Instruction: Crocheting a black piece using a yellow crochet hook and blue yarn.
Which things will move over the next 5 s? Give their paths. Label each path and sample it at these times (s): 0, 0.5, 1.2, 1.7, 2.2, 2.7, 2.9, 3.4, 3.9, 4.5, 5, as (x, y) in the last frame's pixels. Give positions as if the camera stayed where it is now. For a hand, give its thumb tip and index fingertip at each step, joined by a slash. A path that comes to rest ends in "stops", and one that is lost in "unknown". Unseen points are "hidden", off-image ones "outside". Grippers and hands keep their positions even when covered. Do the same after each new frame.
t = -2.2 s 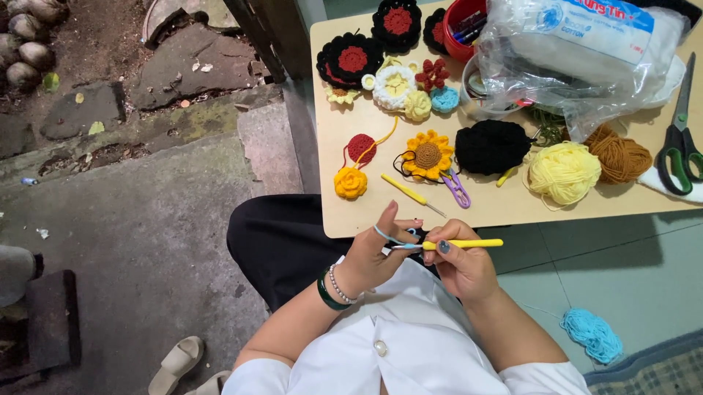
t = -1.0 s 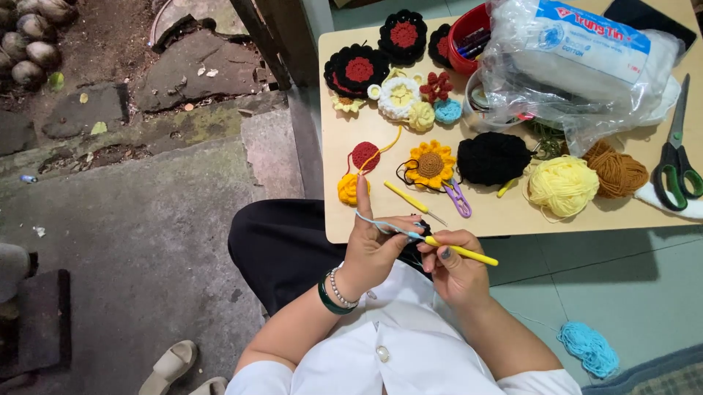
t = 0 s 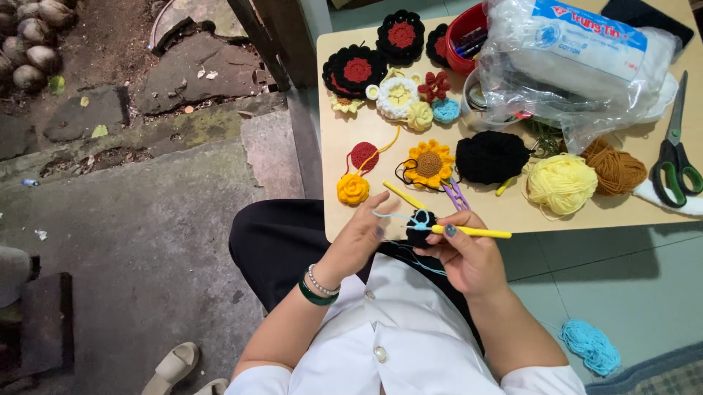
yellow crochet hook: (464, 230) (465, 234) (456, 237) (445, 235) (465, 252) (470, 270) (470, 277) (470, 289) (475, 288) stops
black crochet piece with blue yarn: (420, 228) (423, 233) (404, 240) (401, 231) (408, 252) (400, 262) (398, 263) (394, 273) (396, 262) (393, 278) (394, 278)
left hand: (385, 227)/(399, 203) (419, 257)/(410, 198) (412, 238)/(414, 212) (405, 229)/(392, 200) (411, 247)/(405, 211) (412, 254)/(411, 221) (411, 257)/(411, 224) (407, 268)/(415, 242) (412, 260)/(412, 228) (407, 270)/(414, 243) (411, 270)/(414, 245)
right hand: (448, 229)/(442, 224) (448, 232)/(440, 227) (439, 231)/(435, 225) (435, 230)/(432, 223) (448, 249)/(444, 241) (449, 264)/(444, 259) (448, 270)/(442, 267) (456, 274)/(440, 279) (449, 276)/(447, 273) (452, 284)/(444, 284) (450, 284)/(442, 283)

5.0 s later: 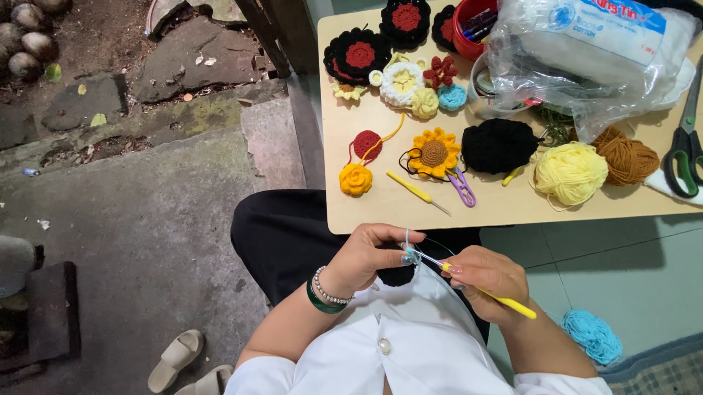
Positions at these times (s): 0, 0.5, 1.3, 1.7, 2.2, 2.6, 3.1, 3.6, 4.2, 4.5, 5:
yellow crochet hook: (480, 285) (475, 282) (484, 238) (481, 232) (431, 214) (433, 228) (432, 233) (429, 234) (427, 226) stops
black crochet piece with blue yarn: (397, 270) (400, 269) (401, 276) (401, 272) (401, 262) (401, 254) (402, 256) stops
left hand: (413, 262)/(417, 236) (415, 255)/(415, 238) (418, 267)/(419, 249) (418, 259)/(416, 245) (415, 247)/(410, 235) (412, 238)/(404, 228) (415, 243)/(407, 233) (418, 245)/(410, 235) (411, 240)/(411, 226) stops
right hand: (454, 277)/(446, 276) (448, 274)/(444, 273) (461, 243)/(453, 243) (462, 233)/(450, 235) (415, 227)/(425, 229) (426, 237)/(420, 233) (425, 238)/(417, 233) (426, 237)/(417, 236) (420, 234)/(416, 232) stops

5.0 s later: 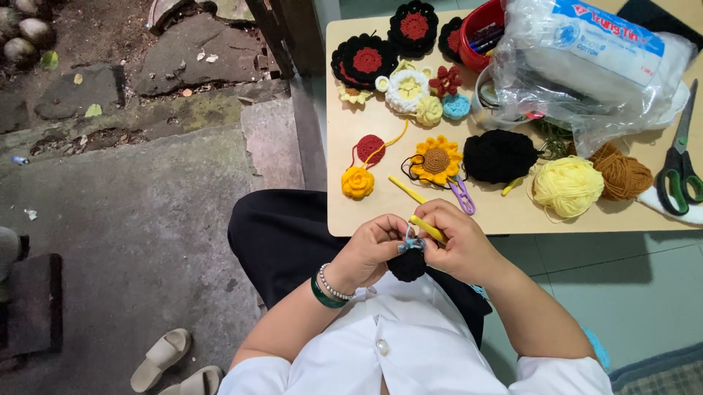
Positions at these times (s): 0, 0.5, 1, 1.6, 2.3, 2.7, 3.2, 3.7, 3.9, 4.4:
yellow crochet hook: (428, 228) (431, 232) (417, 238) (511, 236) (477, 249) (475, 245) (454, 273) (444, 275) (458, 259) (451, 255)
black crochet piece with blue yarn: (408, 262) (407, 259) (403, 258) (402, 246) (405, 245) (406, 246) (405, 242) (404, 245) (406, 246) (400, 249)
left hand: (412, 244)/(410, 229) (411, 242)/(408, 229) (411, 242)/(401, 231) (402, 230)/(394, 217) (404, 233)/(397, 224) (404, 235)/(398, 229) (397, 231)/(395, 219) (397, 234)/(390, 204) (401, 235)/(390, 197) (402, 237)/(388, 191)
right hand: (425, 239)/(422, 234) (424, 238)/(416, 234) (428, 237)/(420, 233) (529, 223)/(482, 210) (454, 246)/(451, 240) (455, 242)/(451, 240) (435, 263)/(440, 253) (428, 267)/(428, 258) (449, 250)/(439, 246) (442, 245)/(429, 240)

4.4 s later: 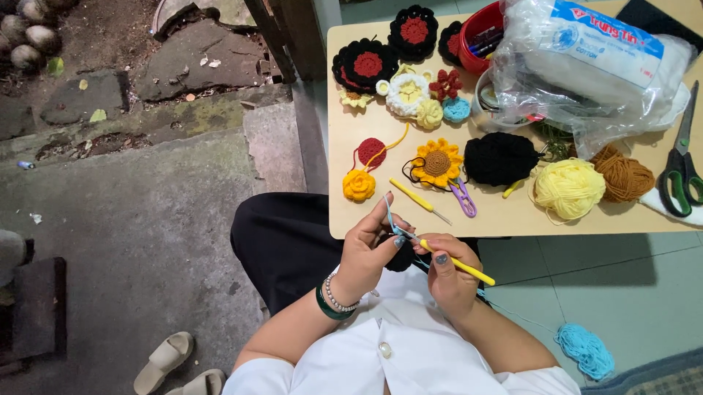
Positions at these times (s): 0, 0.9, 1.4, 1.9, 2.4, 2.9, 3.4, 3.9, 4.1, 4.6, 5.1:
yellow crochet hook: (450, 259) (445, 245) (443, 245) (442, 247) (456, 237) (445, 243) (453, 246) (454, 256) (458, 267) (471, 278) (468, 258)
black crochet piece with blue yarn: (400, 252) (398, 240) (400, 239) (403, 231) (414, 237) (404, 244) (404, 246) (403, 244) (406, 248) (407, 260) (409, 262)
left hand: (402, 241)/(388, 195) (397, 238)/(373, 185) (397, 230)/(378, 186) (402, 253)/(382, 184) (412, 262)/(410, 230) (409, 243)/(411, 210) (409, 237)/(413, 211) (407, 236)/(399, 209) (407, 240)/(399, 208) (411, 250)/(410, 218) (415, 251)/(416, 217)
right hand: (441, 249)/(429, 244) (439, 240)/(429, 234) (437, 239)/(428, 233) (432, 243)/(429, 239) (448, 234)/(441, 229) (440, 238)/(430, 233) (444, 242)/(432, 230) (450, 252)/(439, 239) (442, 261)/(435, 246) (445, 273)/(439, 264) (458, 252)/(441, 247)

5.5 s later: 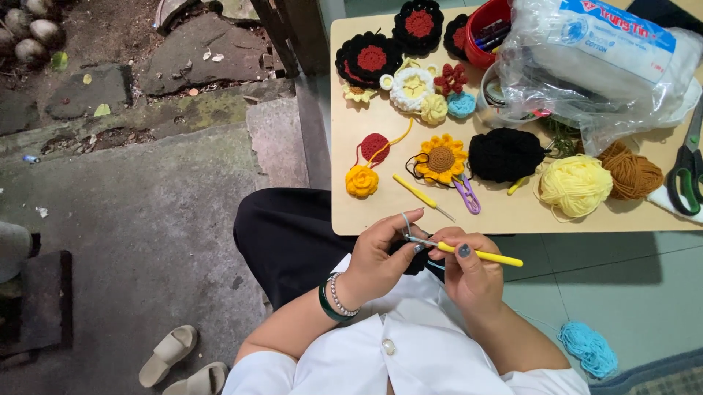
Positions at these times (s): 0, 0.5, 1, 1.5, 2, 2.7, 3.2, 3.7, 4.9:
yellow crochet hook: (471, 252) (461, 253) (486, 273) (486, 261) (472, 264) (497, 273) (508, 263) (482, 248) (454, 242)
black crochet piece with blue yarn: (412, 257) (408, 242) (411, 270) (415, 263) (418, 255) (413, 277) (410, 282) (413, 269) (408, 262)
left hand: (418, 245)/(419, 211) (412, 233)/(409, 208) (419, 256)/(422, 215) (420, 250)/(427, 217) (417, 246)/(413, 208) (424, 259)/(433, 225) (425, 266)/(440, 236) (427, 255)/(429, 210) (398, 224)/(408, 198)
right hand: (463, 244)/(446, 241) (454, 248)/(445, 235) (461, 272)/(453, 264) (468, 258)/(452, 250) (461, 263)/(455, 252) (476, 271)/(463, 273) (493, 274)/(471, 273) (467, 245)/(454, 246) (453, 238)/(440, 240)

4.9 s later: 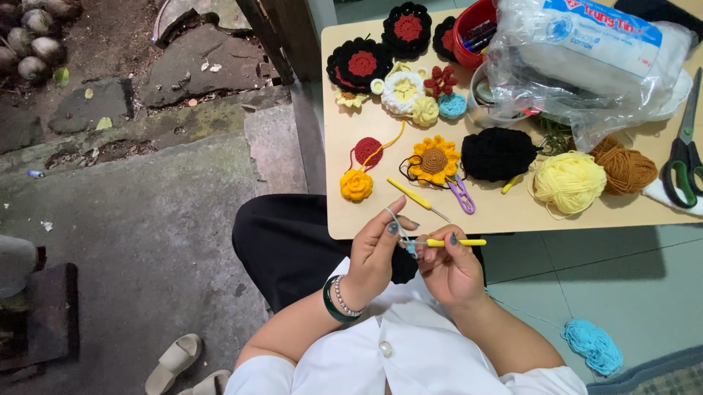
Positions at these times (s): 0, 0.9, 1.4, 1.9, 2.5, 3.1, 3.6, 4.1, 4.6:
yellow crochet hook: (450, 242) (454, 248) (450, 250) (473, 270) (487, 278) (482, 282) (487, 292) (493, 295) (471, 268)
black crochet piece with blue yarn: (403, 263) (403, 245) (409, 247) (402, 269) (395, 281) (400, 281) (396, 286) (393, 289) (405, 275)
left hand: (393, 226)/(402, 200) (408, 236)/(385, 197) (409, 233)/(386, 192) (410, 251)/(399, 202) (413, 261)/(416, 215) (416, 262)/(418, 216) (414, 267)/(422, 222) (414, 271)/(428, 229) (415, 258)/(413, 209)
right hand: (449, 238)/(437, 241) (449, 241)/(437, 231) (446, 249)/(439, 235) (455, 272)/(445, 265) (464, 280)/(450, 277) (456, 281)/(448, 271) (463, 288)/(453, 286) (472, 295)/(454, 291) (454, 265)/(444, 258)

